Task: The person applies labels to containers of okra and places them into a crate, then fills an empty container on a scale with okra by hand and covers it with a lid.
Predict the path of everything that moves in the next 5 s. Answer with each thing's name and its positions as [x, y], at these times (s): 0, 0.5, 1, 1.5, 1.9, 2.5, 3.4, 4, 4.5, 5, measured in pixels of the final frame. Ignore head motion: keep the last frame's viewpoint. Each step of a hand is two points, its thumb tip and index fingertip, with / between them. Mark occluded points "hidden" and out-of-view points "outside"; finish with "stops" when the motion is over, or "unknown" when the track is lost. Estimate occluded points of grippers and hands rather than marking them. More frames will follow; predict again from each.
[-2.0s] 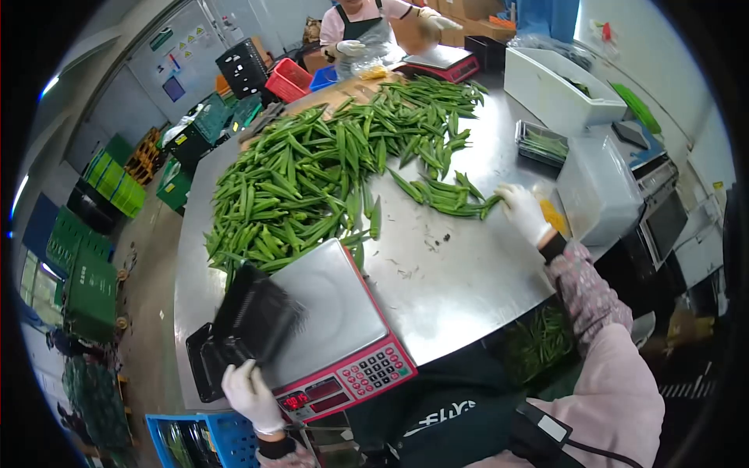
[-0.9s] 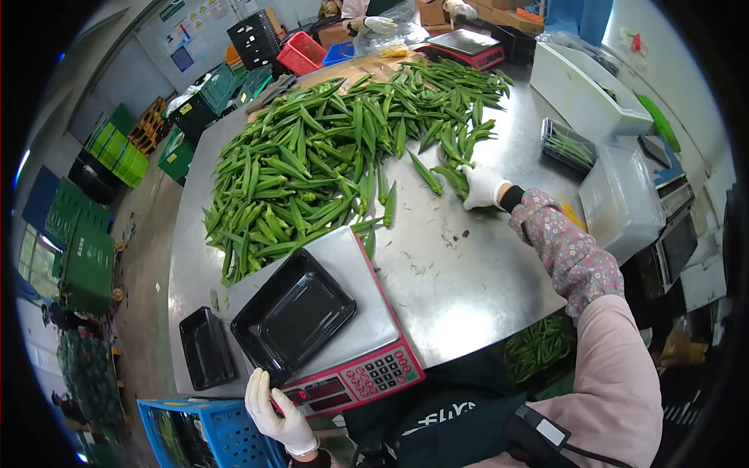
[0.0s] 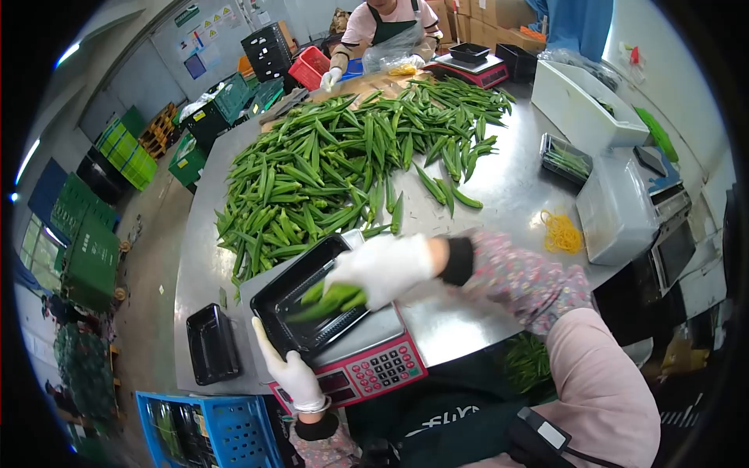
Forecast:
handful of green okra: [331, 301] [313, 320] stops
curved okra pod: [467, 200] [467, 200] [467, 200] [467, 200] [467, 200] [470, 195] [550, 371] hidden hidden hidden
handful of green okra: hidden hidden hidden hidden hidden [466, 154] [466, 154] [466, 144] [485, 191] [388, 207]
left hand: [293, 355]/[256, 318] [286, 367]/[250, 335] [284, 368]/[249, 336] [276, 364]/[246, 335] [244, 377]/[225, 359] [242, 391]/[220, 375] [240, 381]/[225, 361] [236, 379]/[224, 361] [242, 386]/[231, 364] [242, 390]/[225, 374]
right hand: [371, 299]/[335, 287] [388, 277]/[371, 258] [402, 296]/[399, 249] [522, 307]/[554, 275] [603, 317]/[607, 306] [474, 200]/[471, 191] [504, 198]/[510, 195] [453, 157]/[474, 147] [478, 196]/[478, 195] [396, 220]/[374, 193]

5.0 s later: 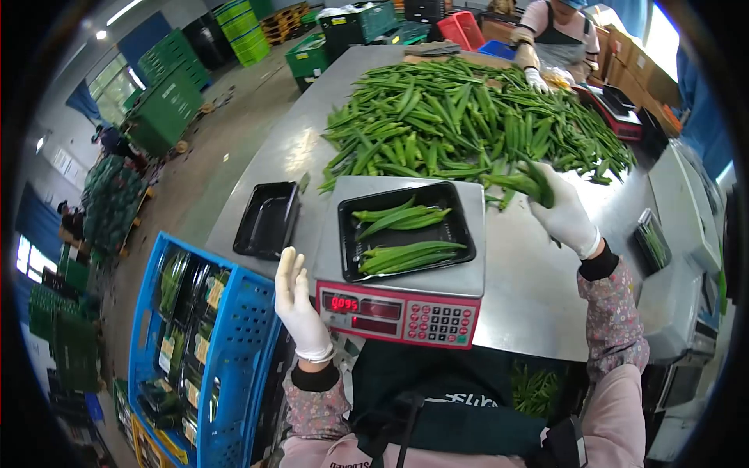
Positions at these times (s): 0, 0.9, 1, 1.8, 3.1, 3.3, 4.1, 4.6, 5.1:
handful of green okra: [525, 183] [399, 224] stops
short okra pods: [561, 208] [561, 206] [563, 210] [567, 224] [398, 236] [398, 236] hidden hidden hidden
long okra pod: [545, 189] [545, 189] [545, 189] [545, 189] [548, 186] [560, 195] [383, 201] [392, 203] [392, 203]
left hand: [299, 274]/[287, 250] [263, 305]/[256, 283] [266, 304]/[259, 281] [280, 291]/[279, 267] [264, 304]/[261, 283] [269, 300]/[265, 279] [292, 299]/[294, 277] [298, 291]/[297, 265] [357, 237]/[343, 197]
right hand: [533, 196]/[527, 163] [557, 216]/[567, 201] [566, 221]/[569, 202] [567, 237]/[574, 231] [550, 197]/[557, 192] [563, 202]/[563, 204] [423, 198]/[413, 190] [419, 218]/[413, 207] [429, 226]/[418, 206]

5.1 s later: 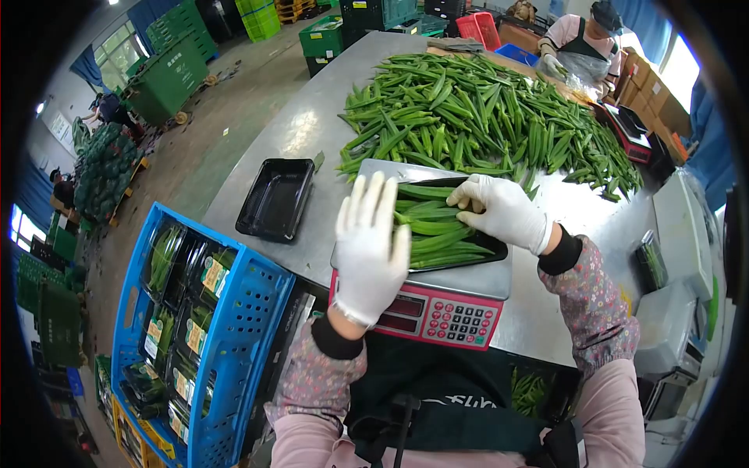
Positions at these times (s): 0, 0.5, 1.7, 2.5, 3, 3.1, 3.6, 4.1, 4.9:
large okra pod: hidden hidden [447, 202] [456, 203] [467, 198] [483, 211] hidden hidden hidden
left hand: [399, 227]/[391, 181] [420, 227]/[412, 192] [368, 229]/[368, 199] [361, 234]/[366, 205] [314, 257]/[313, 231] [305, 263]/[305, 237] [320, 270]/[319, 245] [453, 225]/[452, 182] [405, 228]/[420, 198]
right hand: [467, 223]/[457, 201] [467, 231]/[459, 206] [488, 199]/[490, 198] [502, 192]/[495, 187] [523, 182]/[510, 176] [534, 192]/[521, 187] [620, 366]/[619, 359] [681, 310]/[688, 311] [674, 308]/[671, 314]

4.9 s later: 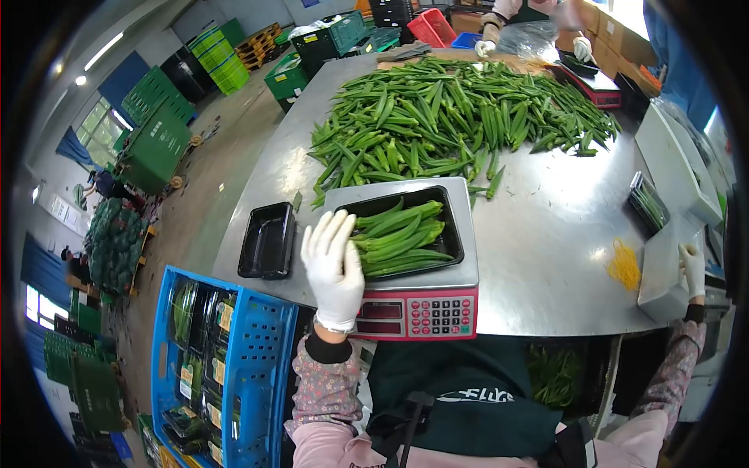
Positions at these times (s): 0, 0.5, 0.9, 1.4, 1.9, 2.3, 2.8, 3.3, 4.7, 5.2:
black plastic tray: [396, 234] [396, 234] [396, 234] [396, 234] [396, 234] [396, 234] [392, 235] [394, 238] [369, 270] [417, 285]
handful of green okra: [400, 254] [400, 254] [400, 254] [400, 254] [400, 254] [400, 254] [394, 251] [396, 254] [363, 277] [408, 290]
handful of green okra: [394, 225] [394, 225] [394, 225] [394, 225] [394, 225] [394, 225] [388, 227] [390, 229] [372, 262] [420, 280]
clear plastic lid: hidden hidden hidden [690, 261] [466, 227] [400, 233] [390, 234] [391, 237] [384, 269] [432, 284]
left hand: [349, 244]/[352, 217] [303, 276]/[305, 257] [300, 289]/[302, 270] [299, 298]/[304, 275] [394, 279]/[371, 244] [349, 245]/[329, 221] [331, 254]/[326, 238] [336, 260]/[326, 241] [355, 287]/[364, 268] [398, 304]/[409, 283]
right hand: [682, 244]/[681, 251] [684, 246]/[682, 251] [679, 241]/[682, 238] [695, 231]/[698, 230] [490, 293]/[491, 277] [460, 223]/[462, 211] [439, 220]/[442, 196] [449, 224]/[443, 197] [627, 257]/[631, 261] [641, 247]/[638, 248]

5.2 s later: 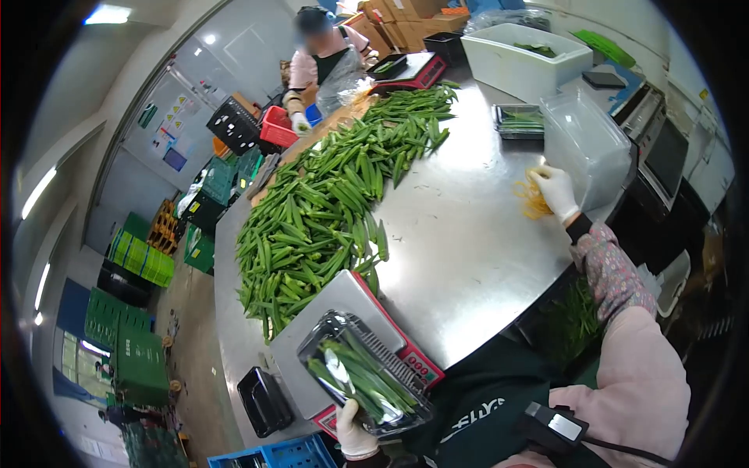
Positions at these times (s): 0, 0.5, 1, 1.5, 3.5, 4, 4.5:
black plastic tray: [364, 374] [390, 368] [405, 369] [413, 399] hidden hidden hidden
handful of green okra: [362, 381] [389, 376] [414, 366] [429, 395] hidden hidden hidden
handful of green okra: [369, 366] [398, 360] [393, 363] [408, 385] hidden hidden hidden
clear plastic lid: [365, 371] [391, 365] [399, 372] [408, 404] hidden hidden hidden
yellow rubber band: [531, 180] [520, 188] [481, 279] [415, 386] hidden hidden hidden
lidded black container of okra: [520, 122] [520, 122] [520, 122] [520, 122] [520, 122] [520, 120] [493, 121]
left hand: [346, 402]/[350, 381] [376, 397]/[376, 375] [395, 396]/[399, 369] [403, 415]/[381, 365] unknown
right hand: [532, 174]/[531, 177] [520, 179]/[522, 187] [423, 334]/[407, 343] [384, 355]/[367, 344] unknown

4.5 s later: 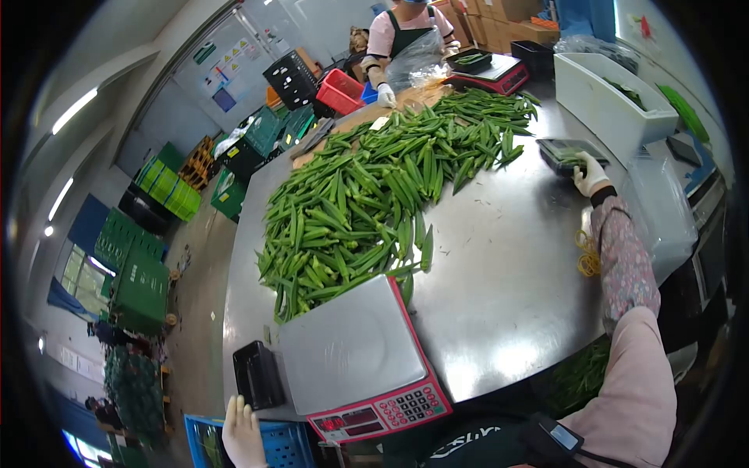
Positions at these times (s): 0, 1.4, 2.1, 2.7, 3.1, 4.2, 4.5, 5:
lidded black container of okra: [572, 156] [226, 461] [241, 445] stops
left hand: [227, 416]/[231, 397] outside [232, 462]/[244, 464] [265, 372]/[262, 374] [261, 375]/[264, 379] stops
right hand: [576, 151]/[576, 154] outside [335, 416]/[330, 404] [424, 291]/[417, 295] [357, 252]/[359, 240] [294, 326]/[281, 307] [297, 314]/[292, 300] [301, 288]/[291, 273]

